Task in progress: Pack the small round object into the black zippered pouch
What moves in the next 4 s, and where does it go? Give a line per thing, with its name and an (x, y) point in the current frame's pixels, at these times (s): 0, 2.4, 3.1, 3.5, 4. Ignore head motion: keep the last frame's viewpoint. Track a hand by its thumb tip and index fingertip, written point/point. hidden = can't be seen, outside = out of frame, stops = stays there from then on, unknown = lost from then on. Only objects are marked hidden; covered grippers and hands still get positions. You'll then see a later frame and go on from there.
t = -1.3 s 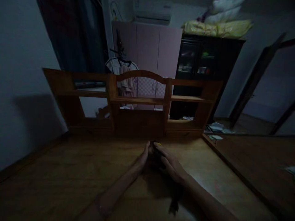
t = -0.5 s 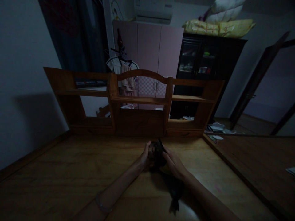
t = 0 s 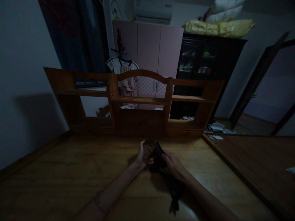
right hand: (163, 154)/(156, 150) (157, 164)/(151, 150) (164, 157)/(159, 145) (165, 153)/(160, 156) (166, 152)/(160, 146)

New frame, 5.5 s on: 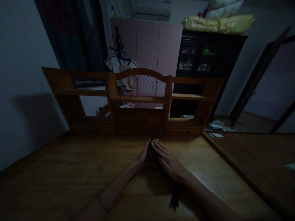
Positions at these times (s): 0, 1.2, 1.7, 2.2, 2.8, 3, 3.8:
right hand: (160, 159)/(155, 145) (161, 158)/(155, 145) (160, 161)/(152, 149) (164, 158)/(156, 148) (161, 160)/(153, 148) (162, 159)/(154, 147) (165, 150)/(161, 141)

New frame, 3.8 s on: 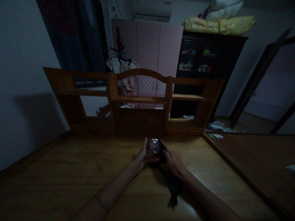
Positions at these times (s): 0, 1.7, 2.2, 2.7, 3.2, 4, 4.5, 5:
black and yellow cloth pouch: (168, 174) (168, 174) (168, 174) (168, 174) (167, 174) (168, 174) (170, 166) (186, 157)
right hand: (165, 151)/(161, 142) (165, 151)/(161, 143) (165, 150)/(161, 143) (165, 151)/(163, 140) (162, 158)/(155, 146) (165, 158)/(157, 149) (174, 143)/(172, 143) (210, 137)/(204, 132)

